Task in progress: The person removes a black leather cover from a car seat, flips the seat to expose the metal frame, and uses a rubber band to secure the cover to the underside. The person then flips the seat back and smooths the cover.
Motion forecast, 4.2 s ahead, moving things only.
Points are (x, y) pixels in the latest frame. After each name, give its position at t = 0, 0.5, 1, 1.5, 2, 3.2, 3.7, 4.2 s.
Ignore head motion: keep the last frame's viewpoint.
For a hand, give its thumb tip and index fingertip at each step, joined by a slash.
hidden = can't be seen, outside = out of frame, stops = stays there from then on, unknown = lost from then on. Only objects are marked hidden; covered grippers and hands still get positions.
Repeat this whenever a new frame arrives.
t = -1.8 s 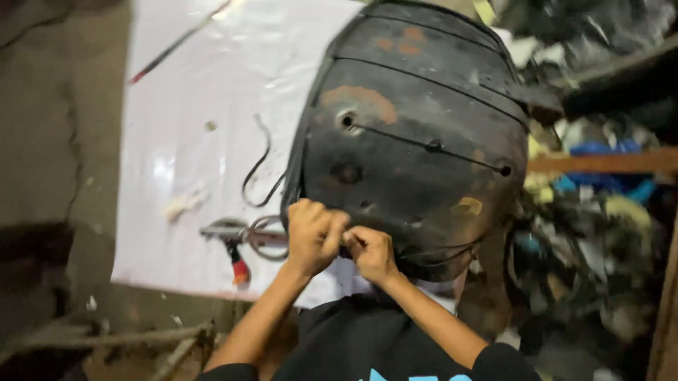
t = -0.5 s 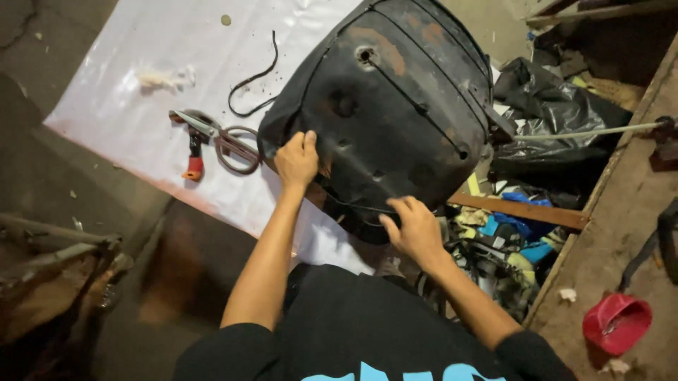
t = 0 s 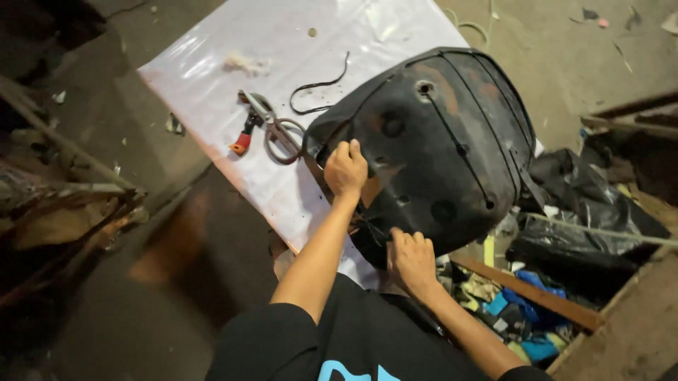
car seat with black leather cover: (424, 153) (424, 153) (429, 150) (422, 153) (425, 155) (440, 153) (446, 152) (446, 154)
black rubber band tied to the seat cover: (366, 220) (385, 234) (359, 210) (363, 221) (366, 219) (393, 225) (399, 220) (398, 226)
left hand: (353, 143)/(351, 157) (351, 143)/(348, 158) (353, 141)/(350, 156) (353, 139)/(348, 154) (352, 141)/(348, 158) (361, 147)/(357, 160) (375, 216)/(364, 157) (378, 213)/(367, 156)
right hand: (388, 249)/(394, 238) (425, 269)/(435, 269) (367, 229)/(371, 219) (378, 243)/(389, 253) (382, 236)/(397, 251) (418, 238)/(428, 255) (424, 227)/(429, 242) (423, 224)/(429, 239)

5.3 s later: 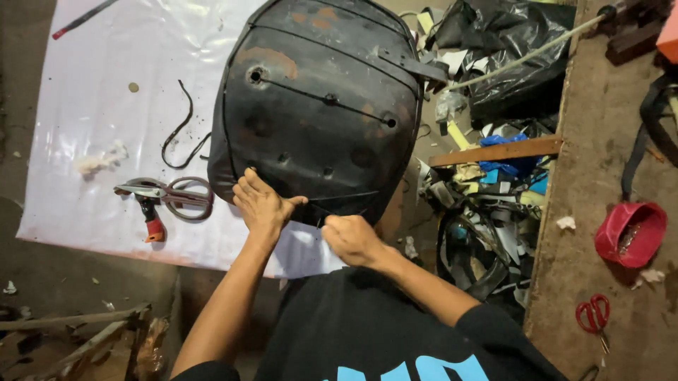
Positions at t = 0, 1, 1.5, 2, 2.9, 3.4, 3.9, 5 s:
car seat with black leather cover: (318, 111) (296, 131) (290, 149) (282, 141) (191, 137) (207, 124) (236, 137) (228, 151)
black rubber band tied to the seat cover: (323, 208) (298, 200) (243, 165) (232, 167) hidden hidden hidden (239, 158)
left hand: (305, 203)/(250, 171) (251, 168)/(260, 174) (242, 165)/(252, 175) (236, 170)/(256, 183) unknown
right hand: (322, 230)/(336, 240) (284, 182)/(286, 175) (184, 137)/(183, 124) (197, 142)/(218, 129) (172, 141)/(209, 137) (185, 156)/(230, 157) (173, 185)/(211, 183) (194, 121)/(205, 110)

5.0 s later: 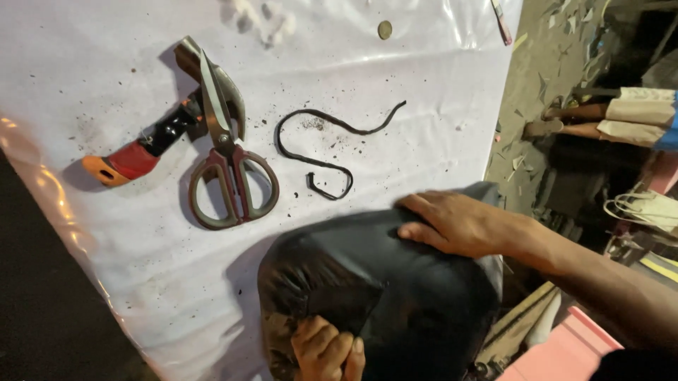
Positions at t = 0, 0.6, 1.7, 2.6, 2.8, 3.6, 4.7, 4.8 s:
car seat with black leather cover: (381, 302) (385, 301) (381, 283) (391, 284) (382, 305) (390, 285) (396, 280) (397, 274)
black rubber band tied to the seat cover: (371, 312) hidden hidden hidden hidden (361, 351) (352, 336) (349, 329)
left hand: (355, 330)/(349, 355) (357, 347)/(340, 360) unknown
right hand: (403, 232)/(394, 201) (381, 275)/(367, 212) (384, 234)/(382, 212) (349, 224)/(345, 196) (357, 266)/(350, 244) (386, 313)/(375, 303) (391, 312)/(391, 304) (393, 312)/(393, 305)

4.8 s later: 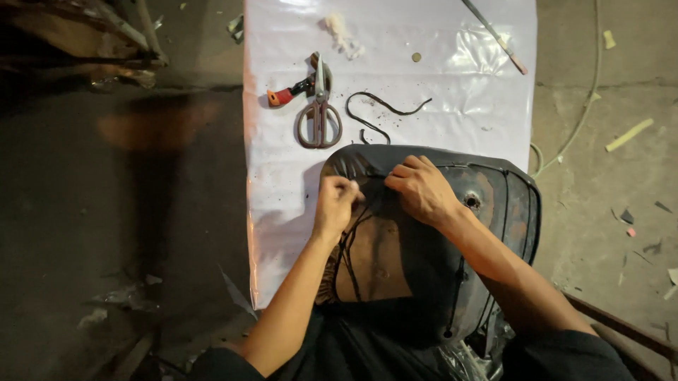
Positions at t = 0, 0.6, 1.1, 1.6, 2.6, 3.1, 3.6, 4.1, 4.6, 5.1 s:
car seat with black leather cover: (429, 243) (432, 236) (436, 234) (435, 232) (430, 226) (424, 219) (424, 219) (420, 216) (426, 231) (425, 242)
black rubber band tied to the seat cover: (366, 210) (359, 219) (377, 231) (361, 218) (356, 224) (346, 281) (336, 286) (344, 269) (347, 250) (344, 244)
left hand: (353, 188)/(348, 181) (363, 192)/(358, 187) (362, 207)/(360, 189) (370, 182)/(369, 179) (302, 243)/(299, 248) (364, 338)/(353, 320) (358, 312)/(353, 308) (310, 303)/(304, 294) (357, 311)/(367, 304) (358, 307)/(361, 304)
right hand: (389, 185)/(393, 188) (393, 186)/(392, 186) (396, 183)/(395, 186) (396, 188)/(399, 189) (387, 194)/(386, 183) (388, 342)/(385, 328) (409, 380)/(413, 377) (380, 319)/(385, 306) (384, 314)/(390, 305) (361, 329)/(383, 334)

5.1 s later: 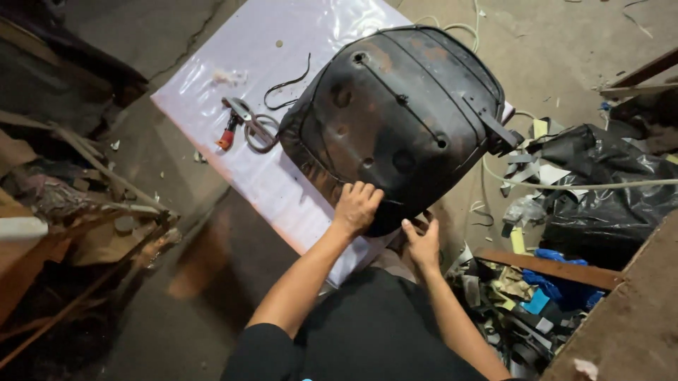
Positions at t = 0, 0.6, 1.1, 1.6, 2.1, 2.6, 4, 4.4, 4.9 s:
car seat with black leather cover: (390, 125) (391, 123) (403, 128) (402, 124) (389, 113) (397, 98) (397, 96) (386, 102) (383, 110)
black rubber band tied to the seat cover: (339, 178) (366, 197) (383, 202) (372, 195) (358, 179) (371, 181) (368, 169) (369, 167) (384, 160)
left hand: (376, 198)/(378, 195) (362, 198)/(361, 189) (397, 206)/(379, 204) (372, 207)/(358, 197) (356, 165)/(345, 161) (355, 164)/(346, 152) (359, 149)/(350, 142) (367, 150)/(352, 144) (384, 149)/(366, 145)
right hand: (401, 216)/(432, 213) (406, 201)/(423, 212) (380, 198)/(421, 223) (384, 195)/(416, 217) (416, 196)/(419, 192) (446, 182)/(431, 195) (369, 195)/(385, 210) (451, 169)/(437, 182) (471, 162)/(454, 170)

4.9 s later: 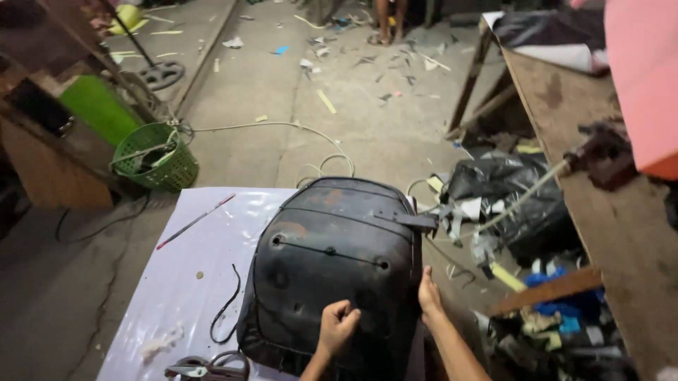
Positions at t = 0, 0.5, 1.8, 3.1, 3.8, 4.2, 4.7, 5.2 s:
black rubber band tied to the seat cover: (362, 315) (331, 350) (351, 350) (354, 359) (343, 361) (385, 348) (393, 361) (384, 342)
left hand: (357, 311)/(340, 321) (339, 347)/(345, 370) (361, 379)/(347, 362) (453, 334)/(453, 324) (387, 347)/(384, 334) (384, 358)/(376, 343) (405, 362)/(377, 345) (385, 355)/(378, 344)
right hand: (428, 265)/(420, 276) (412, 307)/(406, 298) (395, 341)/(385, 340) (386, 352)/(386, 347) (391, 347)/(388, 341) (396, 349)/(397, 345) (406, 368)/(405, 365) (402, 361)/(410, 355)

